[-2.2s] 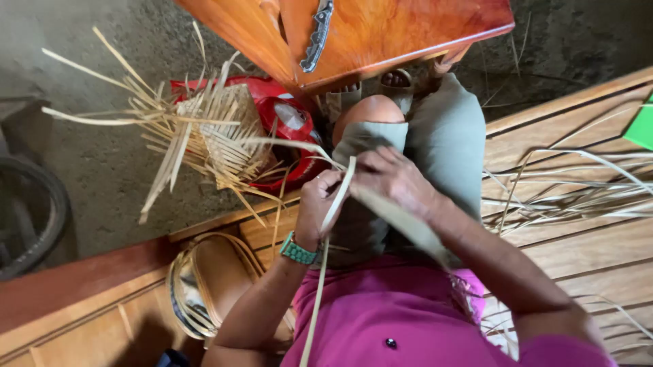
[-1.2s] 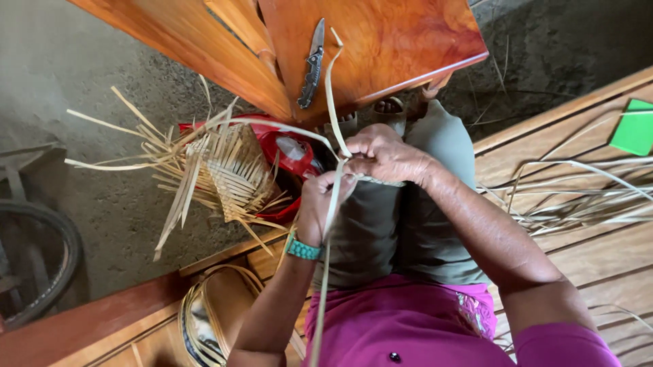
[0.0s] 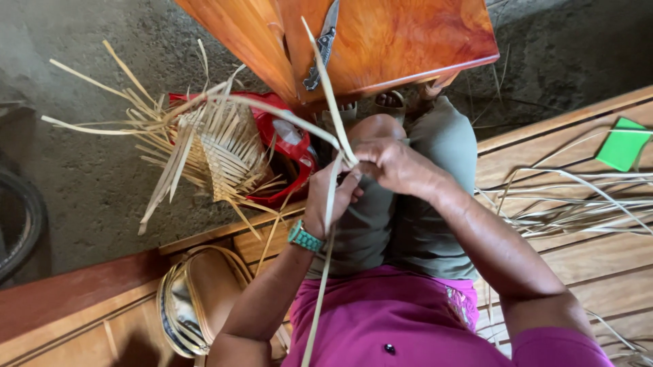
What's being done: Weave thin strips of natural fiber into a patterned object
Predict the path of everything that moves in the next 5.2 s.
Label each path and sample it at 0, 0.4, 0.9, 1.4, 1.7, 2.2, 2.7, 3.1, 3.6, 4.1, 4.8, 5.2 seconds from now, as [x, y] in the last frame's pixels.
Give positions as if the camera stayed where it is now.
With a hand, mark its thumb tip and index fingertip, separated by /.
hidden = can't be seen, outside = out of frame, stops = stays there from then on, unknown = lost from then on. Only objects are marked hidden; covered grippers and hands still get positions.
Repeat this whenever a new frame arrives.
braided cord of pale fiber strips: [350, 167] [357, 180] [357, 180] [354, 184] [351, 185] [351, 186] [349, 188] [363, 184] [365, 177] [375, 178] [359, 190] [361, 186]
left hand: [357, 172]/[358, 171] [357, 175]/[358, 178] [356, 179]/[358, 176] [353, 186]/[351, 182] [358, 189]/[347, 191] [357, 190]/[355, 186] [342, 182]/[344, 182] [361, 182]/[359, 179] [358, 174]/[357, 176] [367, 177]/[369, 171] [354, 189]/[348, 185] [353, 181]/[351, 184]
right hand: [353, 172]/[352, 174] [367, 194]/[362, 187] [351, 177]/[361, 177] [365, 178]/[352, 167] [354, 183]/[348, 183] [344, 175]/[350, 181] [374, 258]/[370, 258] [418, 226]/[411, 213] [376, 208]/[372, 209] [518, 290]/[517, 265] [362, 196]/[366, 191] [369, 188]/[371, 184]

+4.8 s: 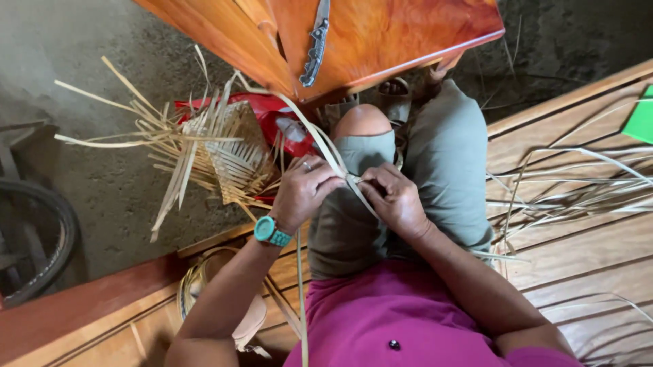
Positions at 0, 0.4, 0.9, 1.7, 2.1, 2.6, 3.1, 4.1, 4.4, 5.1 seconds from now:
braided cord of pale fiber strips: [352, 179] [352, 176] [347, 176] [347, 177] [345, 186] [353, 189] [359, 197] [357, 194] [357, 193] [344, 191]
left hand: [345, 180]/[340, 176] [342, 171]/[340, 175] [333, 179]/[334, 173] [338, 180]/[337, 177] [342, 190]/[341, 185] [353, 193]/[350, 191] [357, 200]/[362, 197] [356, 192]/[349, 198] [346, 196]/[348, 191] [346, 196]/[352, 188]
right hand: [356, 186]/[360, 180] [360, 178]/[363, 173] [356, 176]/[362, 175] [357, 177]/[361, 177] [354, 192]/[347, 187] [365, 203]/[358, 201] [362, 190]/[361, 189] [365, 200]/[352, 191] [363, 194]/[361, 182] [344, 201]/[339, 197]

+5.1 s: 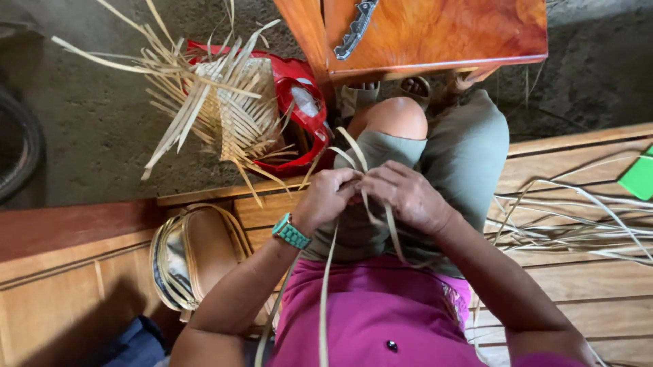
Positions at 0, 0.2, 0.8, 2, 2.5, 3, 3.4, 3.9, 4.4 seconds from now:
braided cord of pale fiber strips: [363, 180] [362, 177] [363, 183] [361, 180] [347, 158] [331, 147] [341, 151] [406, 148] [419, 145]
left hand: [360, 187]/[367, 180] [361, 186]/[366, 179] [360, 183]/[360, 178] [362, 188]/[362, 183] [324, 142]/[330, 139] [319, 145]/[329, 150] [324, 150]/[328, 151] [398, 139]/[402, 140] [412, 143]/[415, 141]
right hand: [368, 190]/[360, 185] [365, 175]/[359, 175] [405, 40]/[391, 33] [363, 181]/[354, 177] [369, 170]/[356, 166] [352, 174]/[350, 156] [365, 166]/[366, 158] [430, 169]/[428, 164] [450, 170]/[448, 153]

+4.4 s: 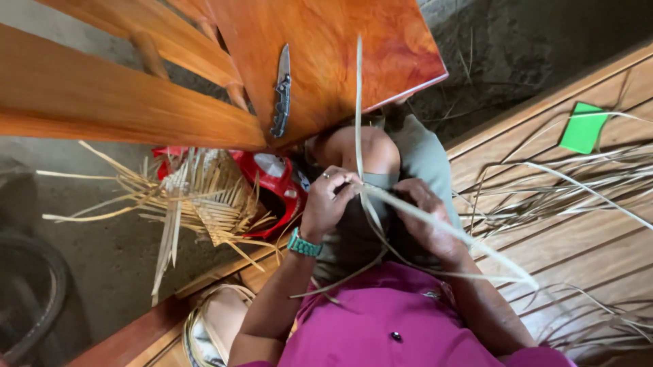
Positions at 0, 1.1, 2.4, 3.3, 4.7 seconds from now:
braided cord of pale fiber strips: [365, 188] [368, 192] [363, 193] [355, 196] [355, 192]
left hand: [359, 187]/[361, 185] [368, 195]/[365, 191] [363, 196]/[360, 191] [354, 208]/[351, 192] [347, 195]/[347, 193]
right hand: [399, 203]/[392, 189] [379, 204]/[371, 198] [368, 192]/[369, 193] [366, 207]/[352, 195] [365, 199]/[355, 192]

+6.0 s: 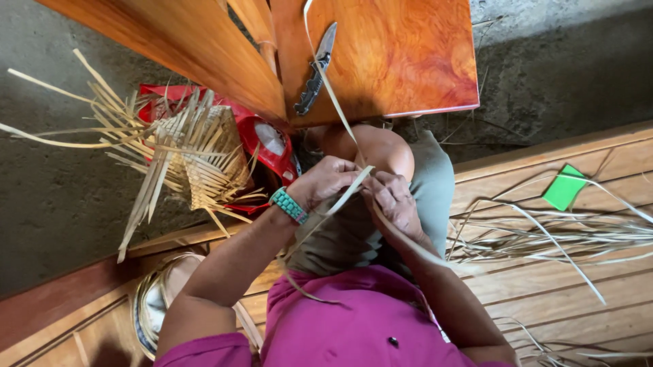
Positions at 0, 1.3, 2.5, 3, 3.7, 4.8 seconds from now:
braided cord of pale fiber strips: [365, 178] [361, 178] [359, 184] [366, 180] [378, 180] [385, 182]
left hand: [362, 178]/[364, 180] [359, 181]/[361, 181] [356, 178]/[359, 176] [359, 186]/[364, 184] [377, 177]/[374, 171] [380, 179]/[379, 177]
right hand: [365, 192]/[364, 179] [361, 180]/[366, 178] [369, 202]/[361, 193] [374, 177]/[367, 178] [384, 178]/[379, 173] [387, 194]/[395, 170]

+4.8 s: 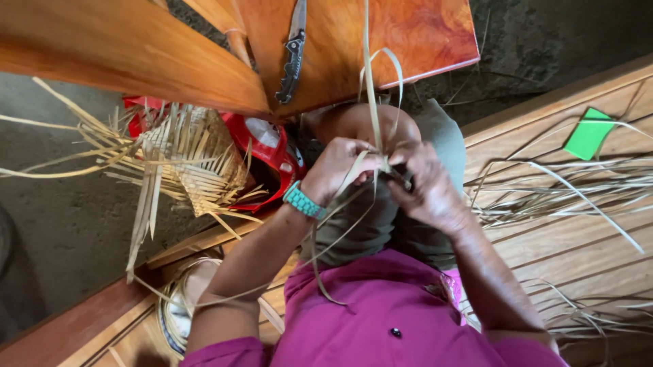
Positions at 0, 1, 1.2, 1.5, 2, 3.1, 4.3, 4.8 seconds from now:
braided cord of pale fiber strips: [383, 166] [373, 165] [365, 170] [371, 173] [377, 176] [365, 182] [371, 213] [369, 217]
left hand: [378, 163]/[378, 161] [369, 169]/[368, 169] [365, 169]/[367, 168] [367, 169]/[366, 165] [369, 170]/[368, 176] [331, 102]/[341, 108] [364, 223]/[367, 218] [358, 236]/[367, 229]
right hand: [386, 179]/[388, 154] [372, 160]/[391, 173] [371, 192]/[366, 187] [368, 202]/[359, 194] [447, 274]/[425, 274] [372, 183]/[371, 180] [379, 214]/[384, 210] [376, 220]/[377, 218]

